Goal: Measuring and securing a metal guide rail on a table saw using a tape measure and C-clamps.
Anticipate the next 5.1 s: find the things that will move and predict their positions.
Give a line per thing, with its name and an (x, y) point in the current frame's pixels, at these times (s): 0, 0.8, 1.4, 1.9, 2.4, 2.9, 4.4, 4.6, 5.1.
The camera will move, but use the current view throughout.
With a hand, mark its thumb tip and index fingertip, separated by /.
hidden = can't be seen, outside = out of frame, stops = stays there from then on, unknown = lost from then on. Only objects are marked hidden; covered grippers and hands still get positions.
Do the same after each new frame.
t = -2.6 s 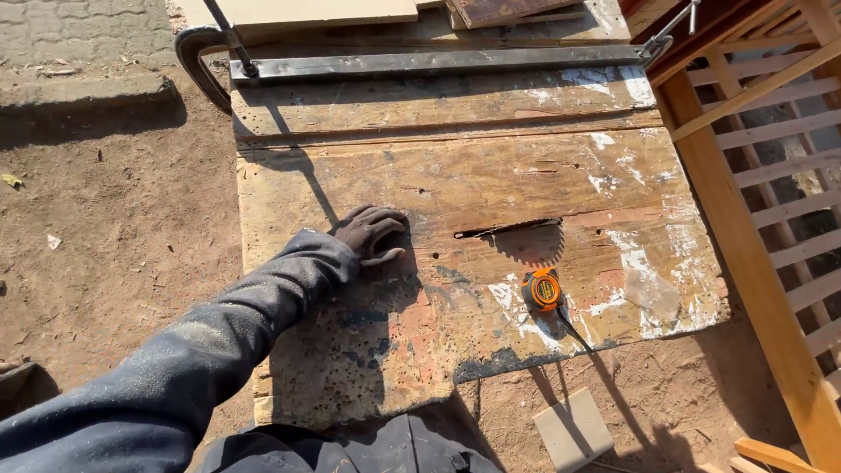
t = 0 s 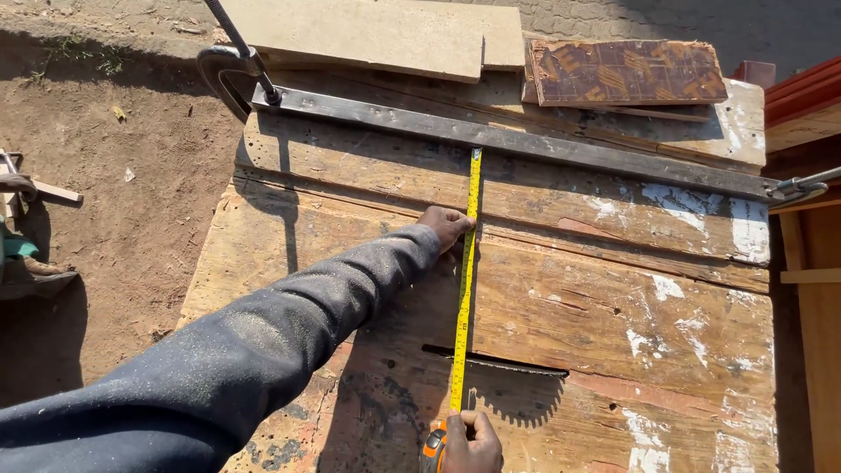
orange and black tape measure: (436, 447) (437, 447) (434, 443) (436, 443) (435, 444) (435, 443) (582, 449) (577, 447) (575, 450)
left hand: (475, 220)/(474, 233) (472, 222)/(468, 232) (465, 221)/(461, 229) (467, 220)/(461, 229) (470, 221)/(465, 229) (469, 218)/(461, 229) (556, 228)/(548, 242) stops
right hand: (453, 413)/(447, 426) (453, 410)/(448, 416) (451, 403)/(443, 409) (449, 406)/(453, 405) (451, 405)/(445, 409) (448, 404)/(451, 406) (552, 414)/(540, 432) (551, 417)/(533, 426) (546, 419)/(531, 430)

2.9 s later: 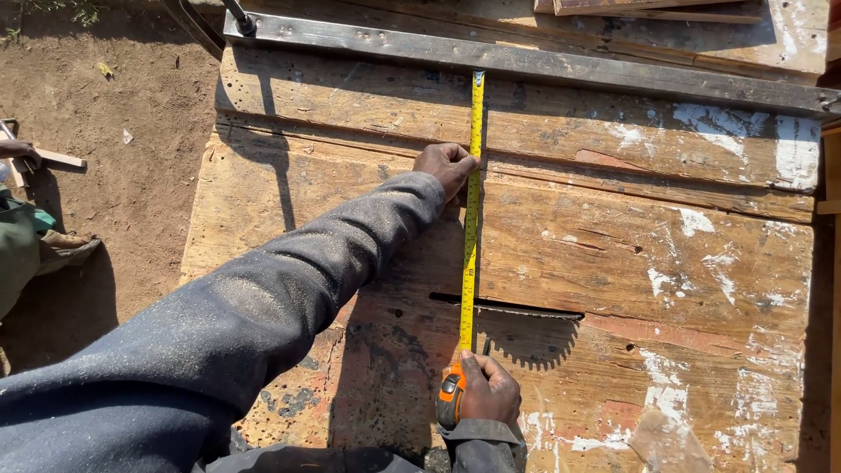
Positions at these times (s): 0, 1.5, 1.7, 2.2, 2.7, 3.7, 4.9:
orange and black tape measure: (451, 393) (599, 397) (593, 395) (590, 398) (598, 401) (592, 406) (473, 425)
left hand: (479, 157)/(471, 170) (578, 163)/(569, 180) (576, 162)/(566, 179) (578, 162)/(566, 181) (579, 165)/(567, 183) (573, 166)/(560, 182) (499, 182)/(491, 197)
right hand: (464, 355)/(467, 356) (572, 361)/(559, 379) (571, 364)/(552, 372) (566, 365)/(550, 376) (574, 363)/(565, 374) (570, 366)/(563, 380) (476, 373)/(475, 398)

